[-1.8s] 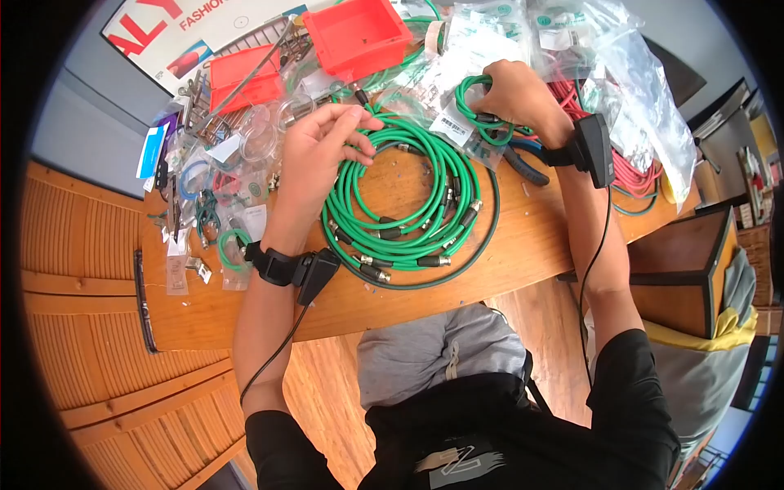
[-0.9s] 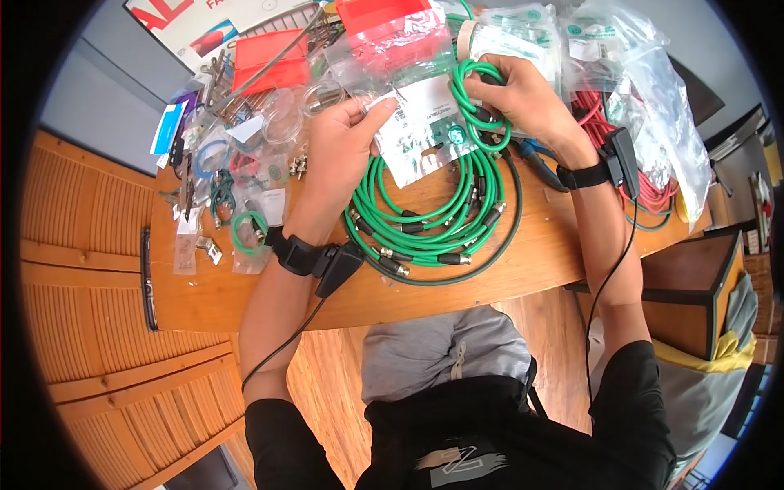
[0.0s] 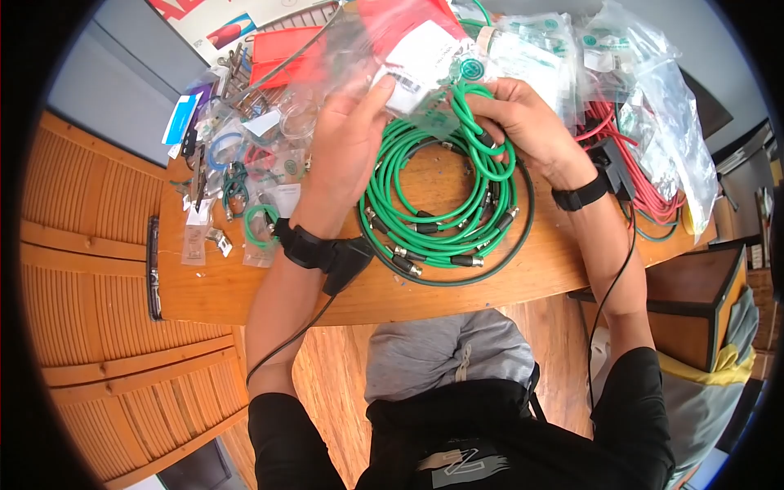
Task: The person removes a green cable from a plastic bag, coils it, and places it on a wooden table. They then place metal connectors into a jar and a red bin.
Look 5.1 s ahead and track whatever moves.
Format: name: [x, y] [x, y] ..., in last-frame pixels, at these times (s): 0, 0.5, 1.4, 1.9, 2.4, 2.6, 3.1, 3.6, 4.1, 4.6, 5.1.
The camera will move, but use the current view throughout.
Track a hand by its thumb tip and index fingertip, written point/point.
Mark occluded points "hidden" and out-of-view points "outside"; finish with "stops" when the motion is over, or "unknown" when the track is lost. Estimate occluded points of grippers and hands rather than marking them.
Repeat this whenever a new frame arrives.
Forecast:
short coiled green cable: [483, 130] [528, 144] [477, 109] [467, 127] [464, 137] [465, 136] [444, 113] [438, 123] [438, 127] [430, 131] [424, 140]
clear Neutrik plastic bag with white label: [410, 67] [434, 124] [416, 100] [418, 105] [421, 111] [422, 108] [394, 94] [407, 109] [410, 111] [405, 116] [407, 123]
left hand: [379, 73]/[391, 59] [387, 109]/[402, 107] [412, 109]/[418, 112] [391, 91]/[415, 98] [402, 91]/[424, 108] [407, 96]/[425, 108] [410, 114]/[403, 93] [379, 77]/[419, 84] [386, 88]/[403, 91] [387, 84]/[406, 93] [383, 83]/[410, 89]
right hand: [459, 104]/[454, 112] [503, 127]/[500, 132] [481, 81]/[473, 70] [463, 104]/[460, 100] [450, 115]/[447, 105] [451, 122]/[450, 106] [447, 105]/[452, 77] [449, 109]/[440, 98] [450, 116]/[443, 102] [436, 164]/[426, 95] [432, 165]/[423, 111]

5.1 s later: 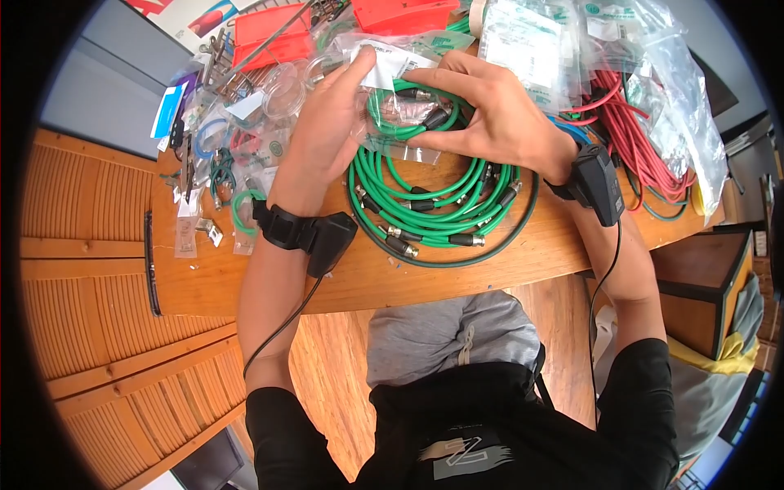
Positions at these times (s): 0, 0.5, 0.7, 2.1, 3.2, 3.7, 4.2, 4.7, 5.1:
short coiled green cable: [413, 109] [404, 87] [404, 98] [439, 74] [397, 104] [402, 84] [410, 87] [393, 104] [394, 106]
clear Neutrik plastic bag with white label: [394, 93] [386, 76] [383, 78] [403, 72] [424, 131] stops
left hand: [365, 51]/[396, 56] [368, 50]/[396, 56] [363, 52]/[392, 48] [362, 51]/[388, 53] [399, 67]/[411, 62] [373, 43]/[414, 33] [328, 47]/[408, 29] [342, 50]/[405, 52] [346, 46]/[409, 54]
right hand: [424, 137]/[411, 78] [425, 109]/[413, 45] [436, 97]/[425, 69] [456, 61]/[450, 43] [421, 79]/[433, 87] [457, 35]/[446, 60] [457, 44]/[458, 64] [431, 76]/[453, 83] [435, 67]/[456, 77]

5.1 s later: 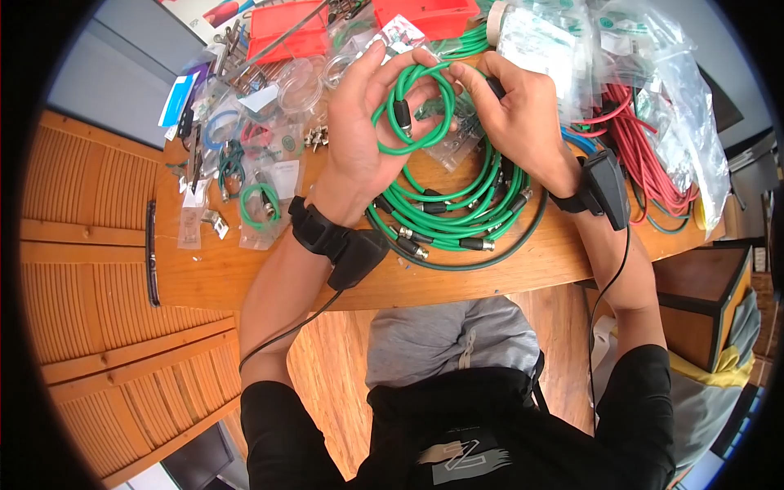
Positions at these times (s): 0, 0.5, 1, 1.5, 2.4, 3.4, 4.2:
short coiled green cable: [414, 108] [423, 118] [420, 108] [427, 116] [424, 106] [451, 49] [417, 75]
left hand: [372, 45]/[432, 58] [429, 77]/[442, 69] [421, 67]/[439, 61] [423, 72]/[444, 77] [436, 95]/[449, 81] [388, 42]/[431, 52] [335, 31]/[418, 62]
right hand: [457, 73]/[475, 83] [467, 64]/[484, 76] [454, 80]/[465, 80] [446, 90]/[464, 100] [466, 65]/[486, 74] [484, 40]/[476, 51] [457, 70]/[439, 86]

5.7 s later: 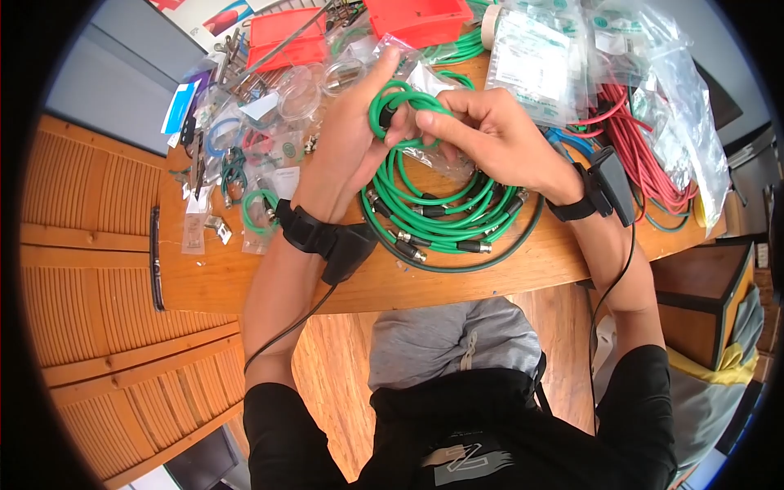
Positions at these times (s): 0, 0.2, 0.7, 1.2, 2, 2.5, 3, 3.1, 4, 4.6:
short coiled green cable: [407, 114] [426, 94] [420, 91] [423, 101] [399, 69] [400, 82] [433, 89] [432, 87] [441, 79] [459, 67]
left hand: [383, 52]/[399, 107] [394, 50]/[413, 68] [440, 83]/[420, 64] [419, 104]/[416, 73] [381, 56]/[390, 61] [392, 66]/[396, 76] [429, 80]/[430, 83] [424, 76]/[428, 79] [406, 66]/[443, 97] [434, 78]/[461, 72]
right hand: [420, 122]/[419, 140] [434, 87]/[425, 103] [451, 92]/[465, 75] [449, 106]/[460, 88] [473, 63]/[476, 69] [455, 86]/[464, 86] [471, 56]/[462, 77] [473, 57]/[462, 76] [477, 53]/[461, 67] [494, 40]/[478, 41]

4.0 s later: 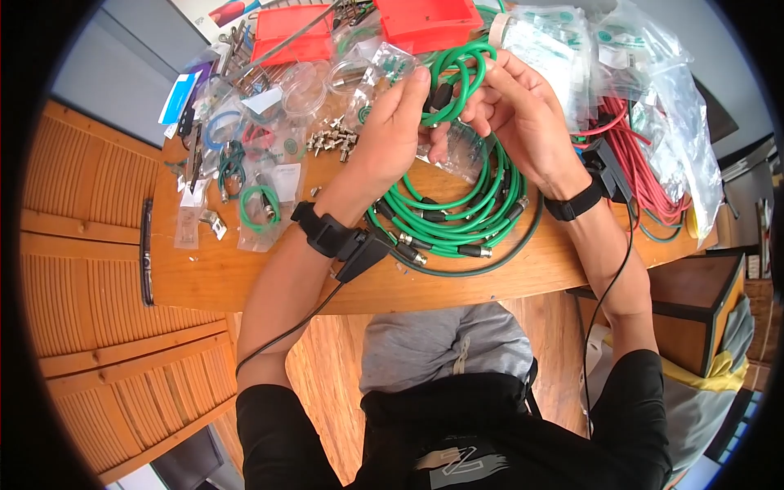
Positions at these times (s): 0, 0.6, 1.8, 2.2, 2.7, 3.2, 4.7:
short coiled green cable: [453, 83] [471, 73] [445, 91] [456, 94] [487, 77] [491, 88] [495, 119]
clear Neutrik plastic bag with white label: [439, 137] [439, 137] [439, 137] [439, 137] [428, 120] [424, 125] [407, 54]
left hand: [419, 69]/[453, 101] [449, 82]/[474, 78] [411, 59]/[426, 85] [419, 59]/[446, 81] [409, 95]/[401, 92] [399, 75]/[394, 76] [414, 77]/[414, 70]
right hand: [492, 61]/[475, 73] [507, 49]/[491, 49] [448, 81]/[446, 112] [465, 75]/[456, 96] [490, 68]/[479, 74] [486, 70]/[484, 86] [478, 81]/[456, 80]

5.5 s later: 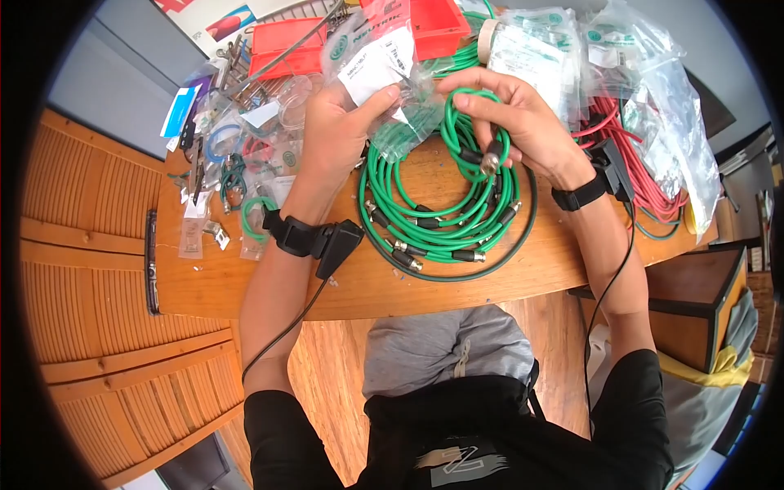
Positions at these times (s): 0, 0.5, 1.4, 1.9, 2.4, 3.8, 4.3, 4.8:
short coiled green cable: [474, 130] [448, 100] [464, 101] [453, 104] [463, 93] [474, 91] [471, 94] [460, 108]
clear Neutrik plastic bag with white label: [383, 77] [377, 73] [414, 100] [409, 98] [402, 99] [422, 95] [423, 92] [417, 97]
left hand: [395, 90]/[395, 76] [396, 92]/[394, 69] [426, 110]/[428, 83] [429, 119]/[424, 95] [404, 89]/[414, 74] [416, 104]/[425, 107] [403, 100]/[416, 103] [399, 87]/[411, 100]
right hand: [461, 103]/[445, 101] [464, 86]/[445, 78] [468, 85]/[457, 83] [442, 116]/[439, 89] [451, 113]/[448, 71] [466, 105]/[457, 72] [461, 109]/[451, 71] [452, 126]/[437, 86]

